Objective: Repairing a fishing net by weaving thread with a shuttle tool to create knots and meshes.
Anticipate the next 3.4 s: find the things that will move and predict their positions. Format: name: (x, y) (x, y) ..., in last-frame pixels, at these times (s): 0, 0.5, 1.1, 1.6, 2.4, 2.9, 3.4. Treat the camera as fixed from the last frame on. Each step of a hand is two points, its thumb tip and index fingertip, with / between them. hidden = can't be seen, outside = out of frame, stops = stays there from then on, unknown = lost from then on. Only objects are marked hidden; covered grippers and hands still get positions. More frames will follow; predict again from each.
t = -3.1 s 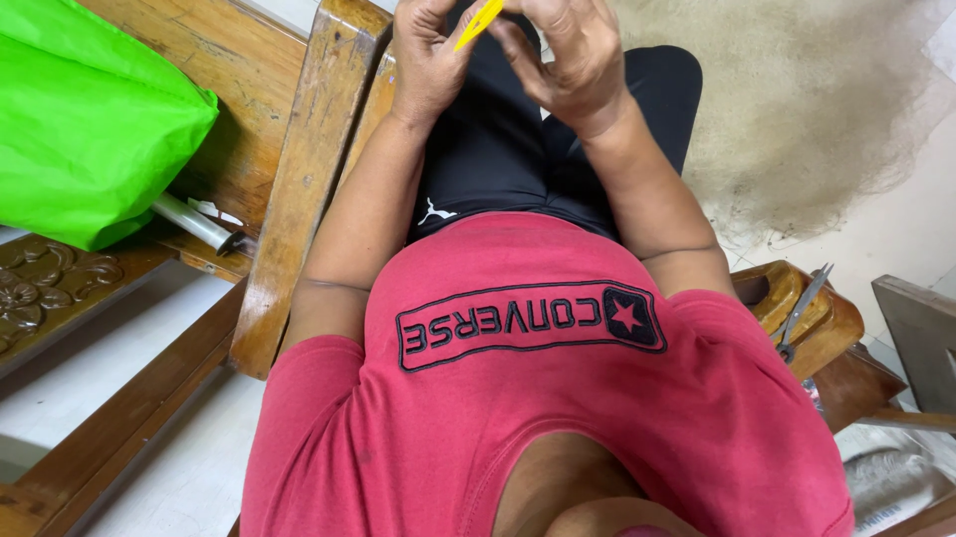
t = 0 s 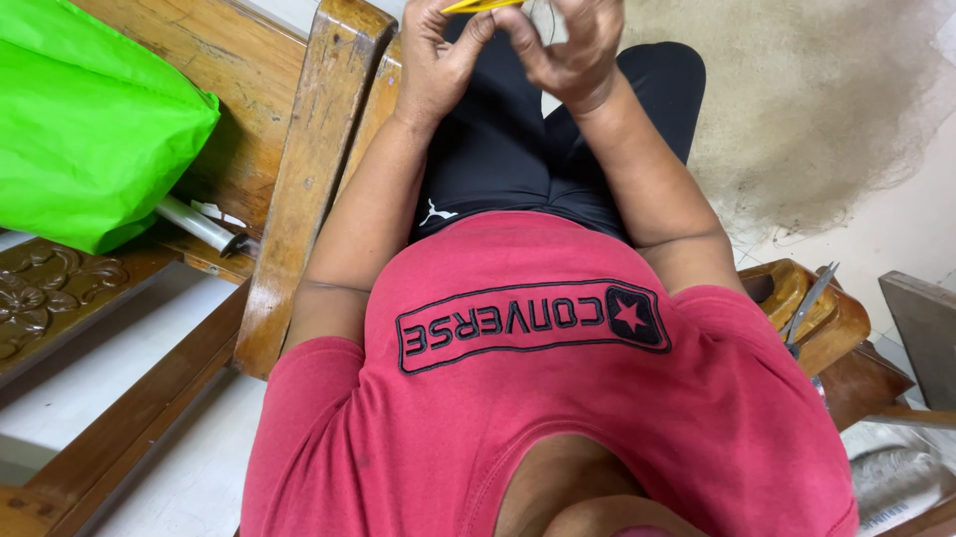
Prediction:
yellow netting shuttle: hidden (561, 160) (561, 117) (549, 157) (541, 187) (551, 71) outside
fine nylon fishing net: (547, 21) (528, 18) (520, 26) (503, 16) (475, 14) (490, 18) (477, 11)
left hand: (497, 10)/(495, 4) (508, 4)/(515, 17) (499, 21)/(510, 28) outside/(483, 2) outside outside outside/(440, 6)

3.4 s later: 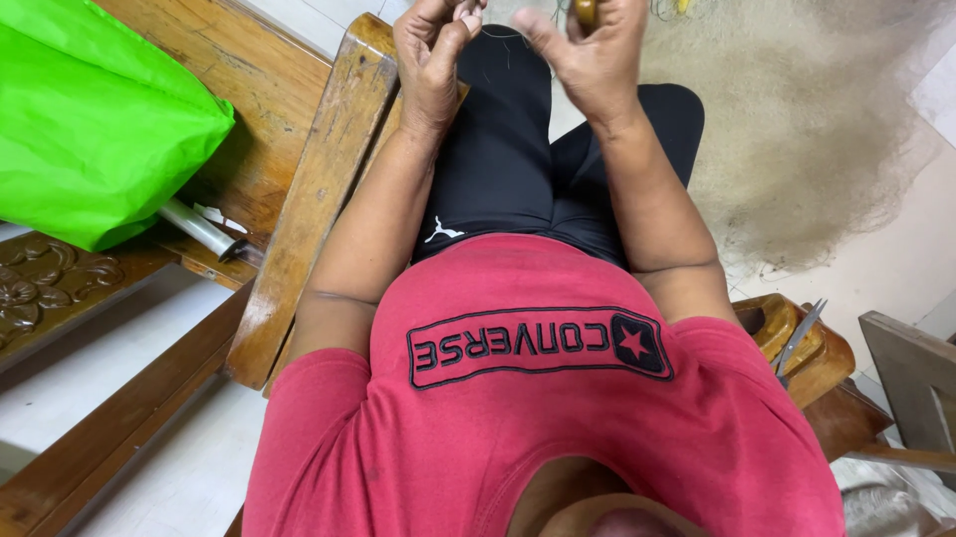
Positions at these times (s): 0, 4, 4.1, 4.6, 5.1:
yellow netting shuttle: (586, 12) (522, 126) (530, 127) (549, 106) (562, 121)
fine nylon fishing net: (505, 39) (512, 45) (515, 45) (528, 46) (534, 41)
left hand: (472, 21)/(470, 32) (508, 16)/(492, 21) (510, 19)/(488, 23) (508, 15)/(492, 3) (501, 15)/(505, 2)
right hand: (497, 24)/(571, 29) (510, 98)/(500, 79) (517, 97)/(507, 86) (534, 83)/(538, 89) (548, 84)/(549, 94)

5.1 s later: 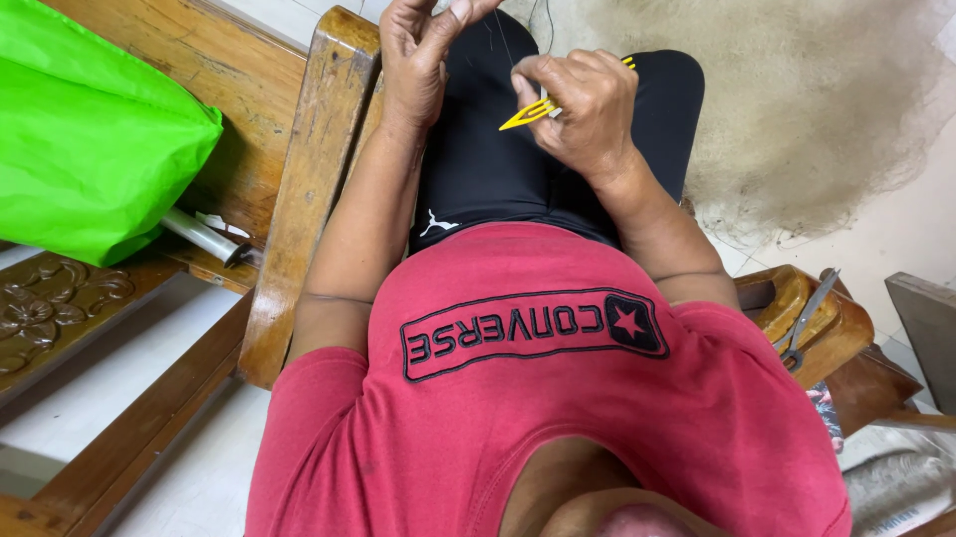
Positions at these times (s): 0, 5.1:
fine nylon fishing net: (505, 27) (466, 35)
left hand: (468, 3)/outside outside
right hand: (523, 72)/(524, 82) outside/(490, 3)

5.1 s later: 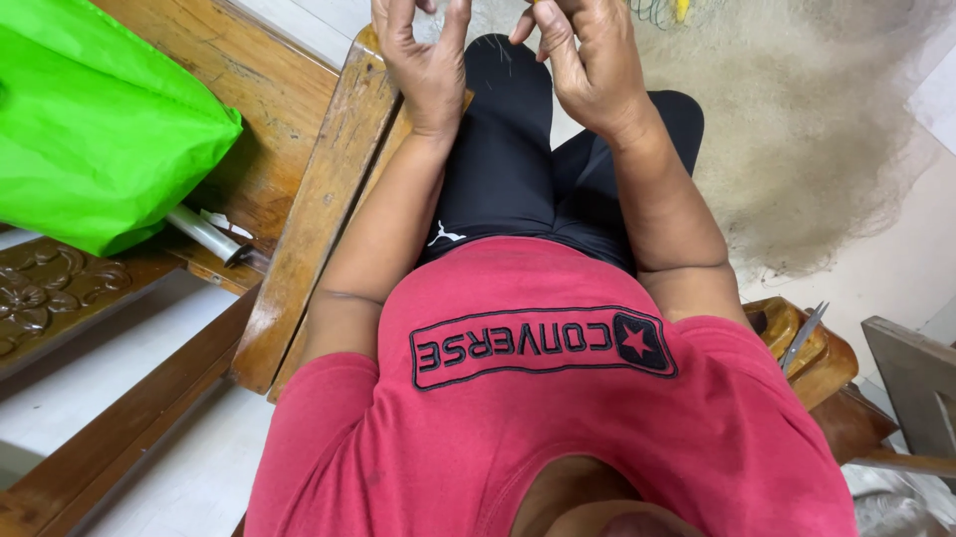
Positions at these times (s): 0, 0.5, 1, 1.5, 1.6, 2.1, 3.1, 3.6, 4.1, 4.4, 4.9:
yellow netting shuttle: hidden hidden hidden hidden (445, 96) (444, 252) (513, 25) (494, 35) (472, 47) (532, 81) (549, 105)
fine nylon fishing net: (499, 48) (500, 46) (491, 55) (492, 53) (492, 53) (493, 52) (505, 66) (503, 63) (496, 65) (499, 56) (500, 58)
left hand: outside (451, 17)/outside (437, 52)/outside (458, 58)/(445, 11) (456, 60)/(442, 7) (449, 46)/(458, 22) (473, 49)/(476, 61) (456, 47)/(468, 63) (454, 52)/(467, 55) (474, 55)/(472, 67) (466, 53)/(455, 49)

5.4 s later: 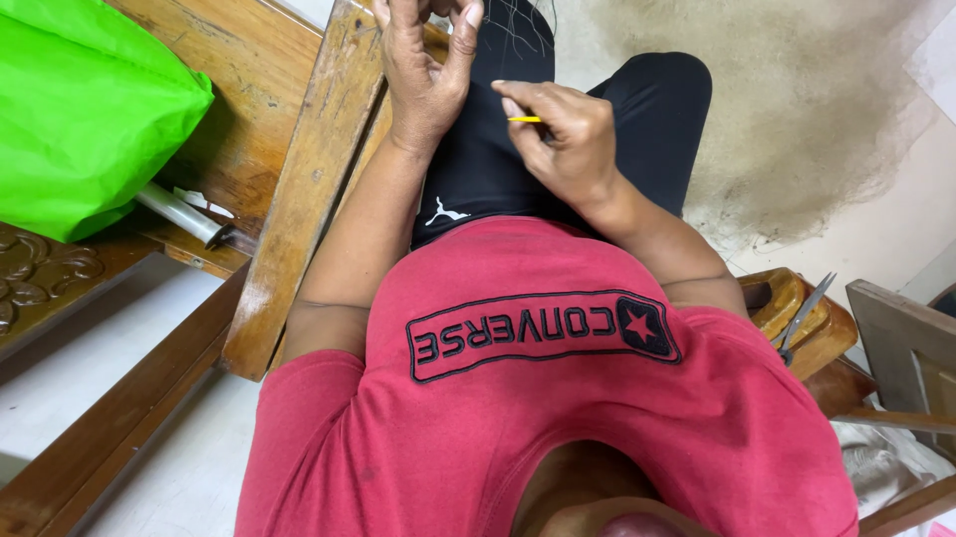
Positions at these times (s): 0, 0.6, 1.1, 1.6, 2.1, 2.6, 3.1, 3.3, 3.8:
yellow netting shuttle: (527, 119) (523, 122) (552, 126) (548, 124) (531, 122) (532, 123) (550, 131) (566, 135) hidden
fine nylon fishing net: (517, 30) (521, 31) (524, 29) (529, 12) outside (528, 2) (545, 15) (530, 20) hidden
left hand: (473, 10)/(453, 1) (479, 9)/outside (489, 6)/(481, 7) outside outside outside outside outside outside
right hand: (508, 100)/(495, 87) (505, 94)/(498, 95) (530, 84)/(515, 86) (525, 80)/(513, 80) (506, 80)/(496, 75) (508, 92)/(501, 86) (524, 96)/(511, 91) (531, 99)/(518, 93) unknown

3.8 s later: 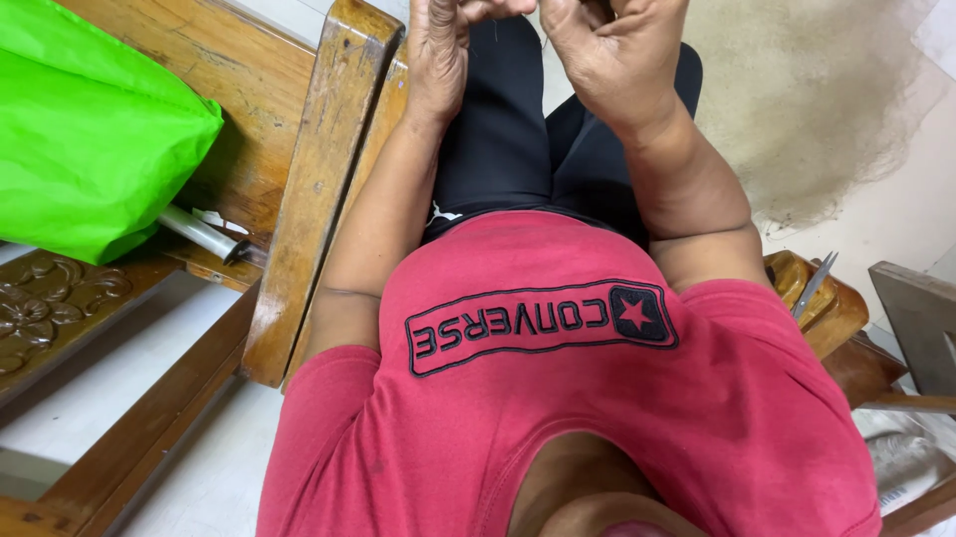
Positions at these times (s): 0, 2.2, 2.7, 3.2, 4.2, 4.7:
yellow netting shuttle: hidden (511, 16) (521, 160) (568, 111) (517, 130) (541, 139)
fine nylon fishing net: hidden hidden (518, 35) (538, 28) (517, 29) (540, 30)
left hand: outside (497, 30)/(508, 18) (483, 12)/(496, 11) (484, 7)/(504, 29) (498, 0)/(509, 12) (494, 13)/(532, 14)

